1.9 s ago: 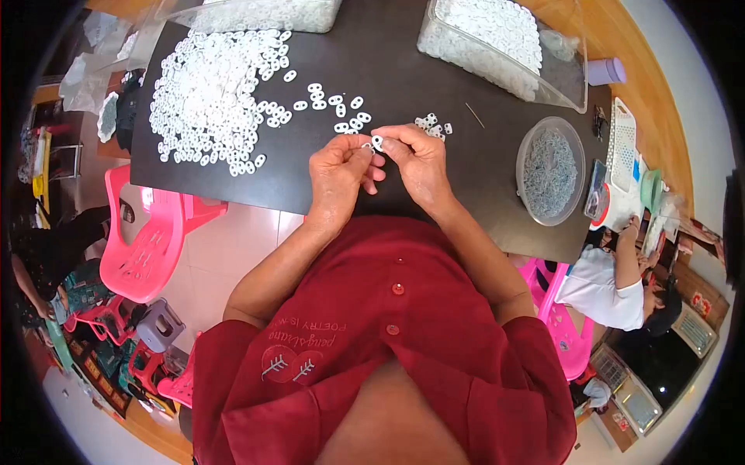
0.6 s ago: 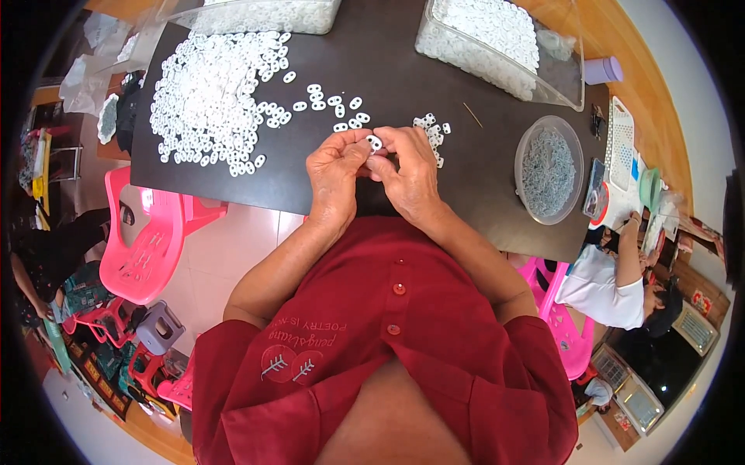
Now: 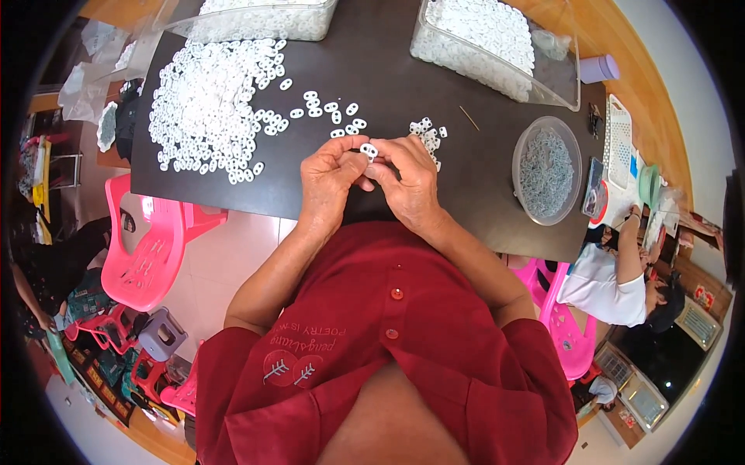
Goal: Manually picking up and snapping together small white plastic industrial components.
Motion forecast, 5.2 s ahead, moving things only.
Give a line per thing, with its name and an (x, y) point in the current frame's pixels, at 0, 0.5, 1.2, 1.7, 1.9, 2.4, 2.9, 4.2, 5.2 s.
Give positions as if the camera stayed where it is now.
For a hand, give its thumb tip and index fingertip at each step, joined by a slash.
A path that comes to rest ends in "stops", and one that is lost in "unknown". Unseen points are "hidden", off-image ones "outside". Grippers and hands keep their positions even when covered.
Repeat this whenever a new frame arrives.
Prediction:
left hand: (362, 156)/(366, 142) (363, 158)/(367, 143) (361, 153)/(365, 139) (357, 156)/(362, 141) (353, 153)/(358, 138) (359, 150)/(367, 140) (361, 150)/(370, 140) (357, 127)/(357, 113) (387, 143)/(388, 131)
right hand: (374, 163)/(375, 143) (372, 167)/(372, 141) (369, 167)/(374, 142) (366, 164)/(369, 142) (365, 165)/(368, 141) (371, 158)/(373, 139) (368, 158)/(379, 139) (538, 42)/(539, 30) (416, 138)/(416, 128)

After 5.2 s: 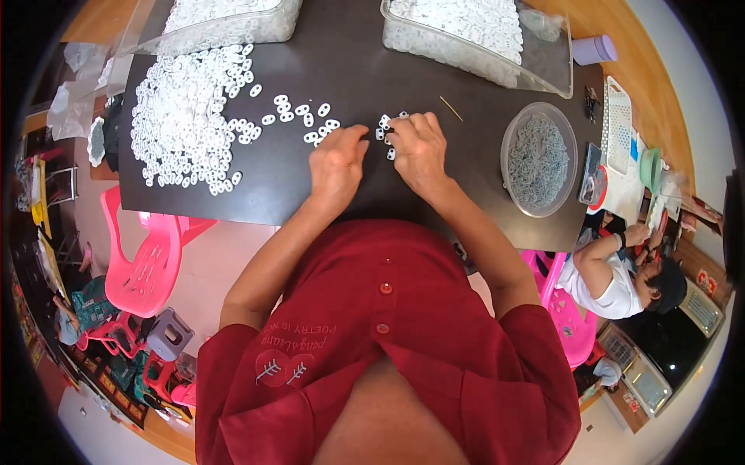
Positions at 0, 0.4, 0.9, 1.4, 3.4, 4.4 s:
small white plastic insert: hidden hidden (375, 152) (367, 172) (369, 167) (348, 175)
left hand: (363, 142)/(363, 129) (375, 138)/(375, 130) (374, 152)/(370, 148) (369, 173)/(369, 168) (369, 169)/(374, 168) (349, 178)/(353, 177)
right hand: (395, 133)/(394, 124) (424, 149)/(425, 143) (523, 152)/(524, 152) (506, 148)/(509, 149) (389, 168)/(391, 146) (363, 170)/(359, 159)

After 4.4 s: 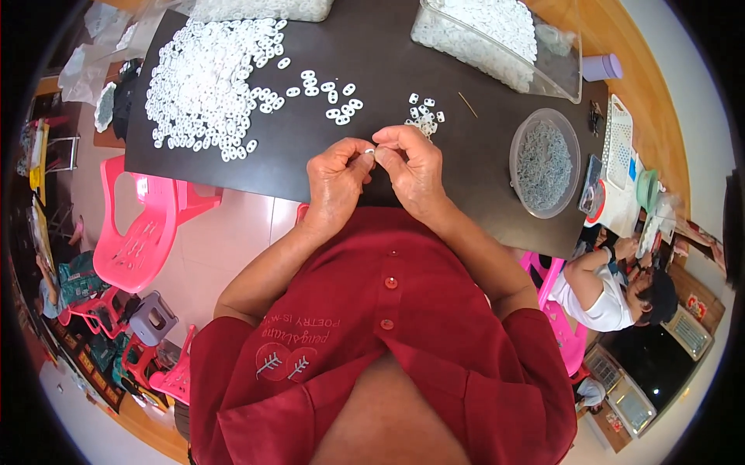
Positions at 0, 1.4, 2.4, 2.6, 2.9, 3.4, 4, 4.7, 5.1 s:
white oval two-hole plastic shell: (355, 105) (355, 105) (357, 132) (358, 128) (357, 122) (364, 123) (367, 118) (362, 121) (358, 123)
small white plastic insert: (369, 151) (335, 149) (347, 117) (341, 116) (338, 115) (342, 114) hidden hidden hidden
tiny metal spring: hidden (342, 148) (354, 119) (349, 122) (345, 119) (350, 117) (357, 126) hidden hidden
left hand: (370, 154)/(374, 154) (336, 149)/(339, 148) (343, 118)/(347, 116) (341, 116)/(347, 115) (337, 113)/(343, 113) (340, 112)/(346, 112) (350, 124)/(352, 125) stops
right hand: (383, 147)/(381, 137) (367, 122)/(366, 118) (363, 139)/(365, 134) (361, 133)/(362, 126) (365, 126)/(364, 117) (368, 127)/(366, 118) (373, 120)/(372, 113) (367, 125)/(368, 115) (366, 128)/(365, 119)

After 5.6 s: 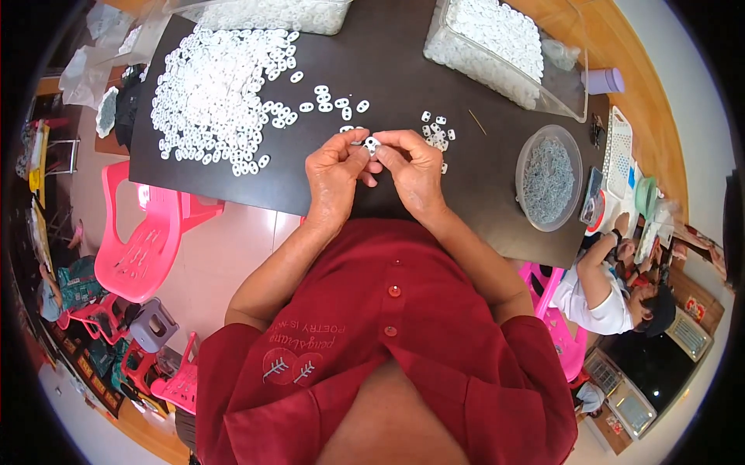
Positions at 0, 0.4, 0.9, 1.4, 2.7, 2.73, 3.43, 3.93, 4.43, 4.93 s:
white oval two-hole plastic shell: (371, 144) (371, 143) (370, 144) (373, 140) (377, 151) (378, 150) (476, 94) hidden hidden hidden
small white plastic insert: hidden hidden hidden hidden hidden hidden hidden hidden (418, 128) (411, 149)
left hand: (364, 149)/(369, 135) (361, 145)/(365, 133) (366, 145)/(368, 134) (365, 144)/(370, 130) (366, 150)/(374, 140) (366, 149)/(374, 139) (363, 133)/(366, 122) (422, 117)/(428, 112) (418, 126)/(420, 124) (412, 150)/(412, 139)
right hand: (380, 151)/(377, 138) (374, 157)/(377, 137) (372, 156)/(373, 135) (377, 155)/(378, 132) (366, 158)/(385, 140) (366, 156)/(385, 139) (485, 100)/(484, 99) (546, 54)/(551, 46) (457, 142)/(455, 134) (429, 157)/(427, 148)

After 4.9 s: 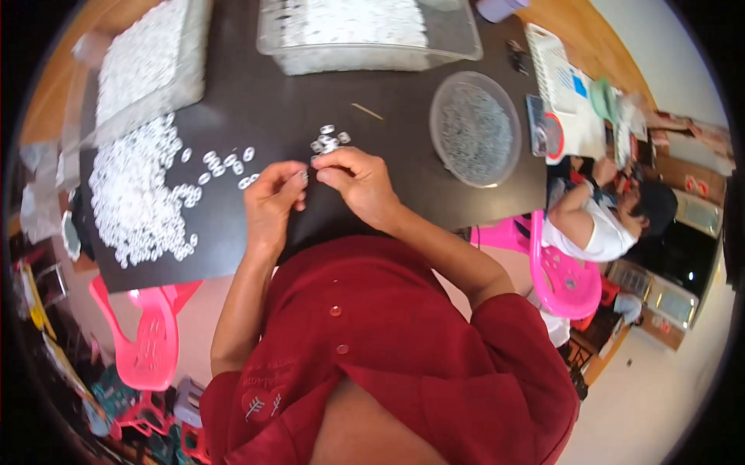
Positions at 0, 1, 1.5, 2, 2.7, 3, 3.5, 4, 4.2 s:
small white plastic insert: (303, 176) (305, 183) (307, 187) (298, 190) (290, 199) (288, 200) (276, 201) (273, 210) (272, 210)
tiny metal spring: hidden hidden hidden (309, 188) (297, 200) (293, 198) (284, 199) (279, 209) (279, 208)
left hand: (303, 176)/(300, 165) (307, 201)/(309, 193) (309, 188)/(311, 180) (298, 192)/(301, 185) (291, 201)/(298, 198) (288, 203)/(295, 200) (276, 204)/(283, 200) (273, 212)/(279, 206) (272, 212)/(276, 207)
right hand: (324, 174)/(318, 166) (445, 125)/(445, 124) (451, 129)/(453, 123) (316, 188)/(314, 179) (302, 198)/(299, 189) (295, 198)/(293, 191) (288, 197)/(286, 191) (287, 202)/(283, 198) (286, 206)/(281, 202)

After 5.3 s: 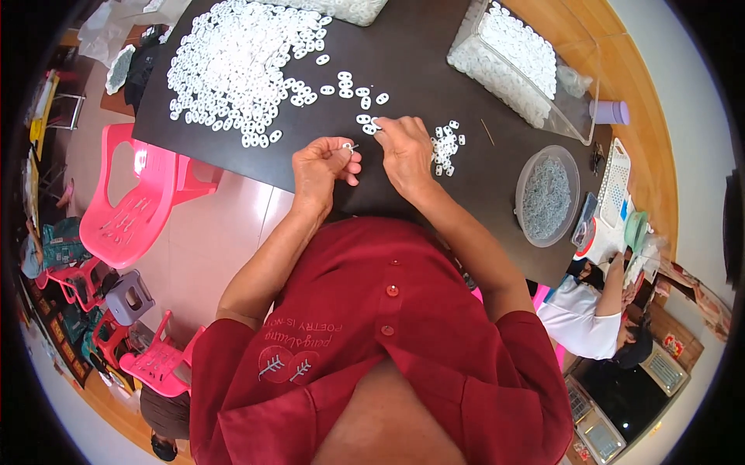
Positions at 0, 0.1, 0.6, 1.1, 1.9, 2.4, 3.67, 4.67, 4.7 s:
white oval two-hole plastic shell: (369, 129) (367, 129) (361, 144) (379, 149) (376, 147) (374, 148) (375, 145) (379, 141) (380, 141)
small white plastic insert: (348, 146) (347, 146) (344, 146) (354, 148) (367, 156) (366, 157) (376, 153) hidden hidden
left hand: (348, 146)/(351, 144) (347, 145)/(350, 143) (344, 144)/(348, 145) (354, 148)/(354, 147) (366, 152)/(365, 152) (364, 154)/(364, 153) (367, 145)/(372, 137) (369, 146)/(373, 130) (368, 146)/(372, 130)
right hand: (382, 132)/(382, 121) (378, 133)/(374, 125) (370, 150)/(368, 144) (382, 147)/(379, 141) (382, 145)/(377, 139) (378, 147)/(376, 140) (377, 157)/(377, 136) (380, 153)/(388, 133) (380, 152)/(388, 132)

